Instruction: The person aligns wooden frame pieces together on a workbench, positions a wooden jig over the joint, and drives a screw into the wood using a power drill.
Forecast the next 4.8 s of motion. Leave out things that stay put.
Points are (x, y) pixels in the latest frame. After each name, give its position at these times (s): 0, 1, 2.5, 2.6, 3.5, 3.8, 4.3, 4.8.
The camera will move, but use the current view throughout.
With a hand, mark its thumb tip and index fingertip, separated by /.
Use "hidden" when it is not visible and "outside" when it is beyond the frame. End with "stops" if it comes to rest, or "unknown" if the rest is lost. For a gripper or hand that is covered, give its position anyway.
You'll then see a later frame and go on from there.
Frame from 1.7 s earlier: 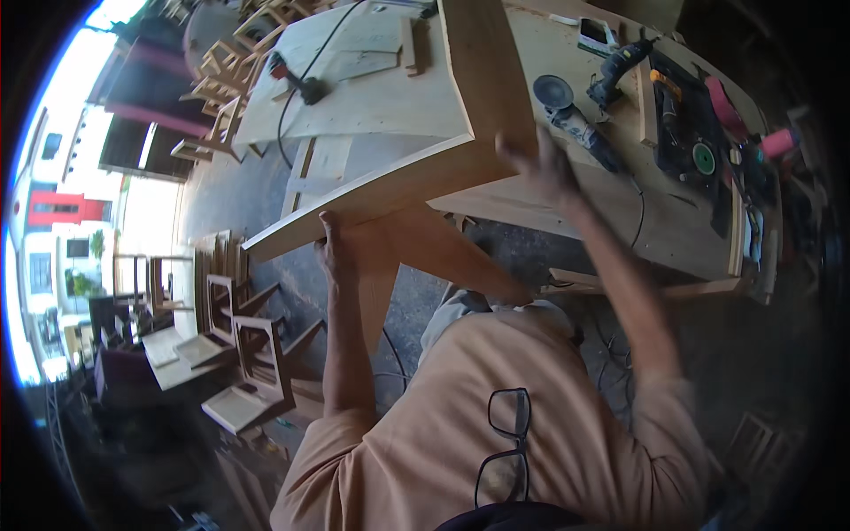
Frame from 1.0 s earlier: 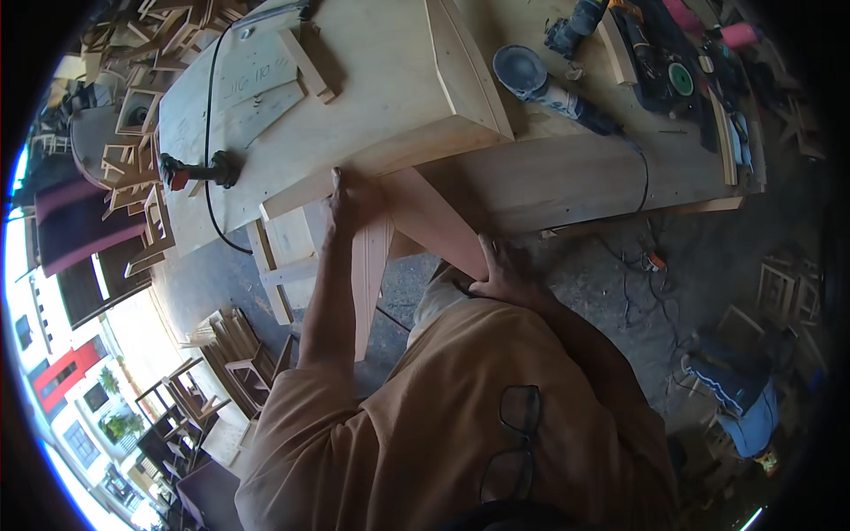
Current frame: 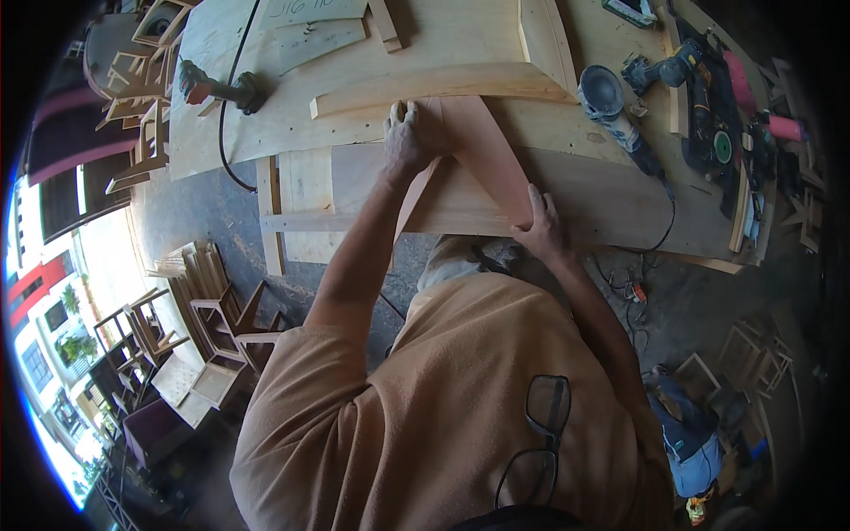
corded angle grinder with sanding disc: (619, 123) (602, 126) (659, 157) stops
left hand: (451, 143)/(419, 113) (462, 139)/(427, 100) outside outside outside outside (657, 9)/(665, 1) outside
right hand: (517, 225)/(530, 184) (602, 144)/(621, 126) (571, 144)/(590, 135) (571, 144)/(590, 136) (569, 141)/(590, 133) (562, 141)/(585, 132) (558, 135)/(583, 129) (557, 135)/(581, 130)

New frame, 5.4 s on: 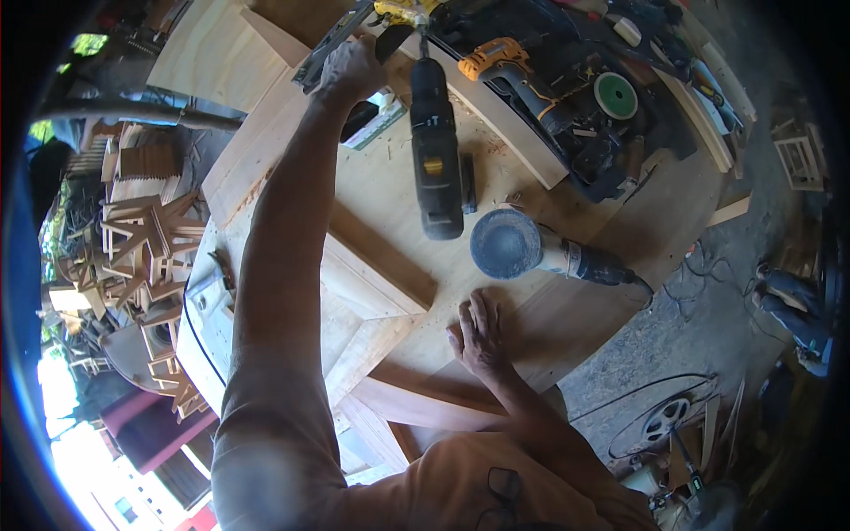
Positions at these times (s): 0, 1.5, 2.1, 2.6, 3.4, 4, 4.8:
yellow and black nail gun: (376, 24) (441, 28) stops
left hand: (377, 68)/(369, 54) (185, 86)/(179, 83) (249, 261)/(243, 218) (304, 299)/(285, 268) (375, 345)/(349, 332) stops
right hand: (450, 329)/(463, 304) (459, 323)/(467, 299) (463, 314)/(470, 294) stops

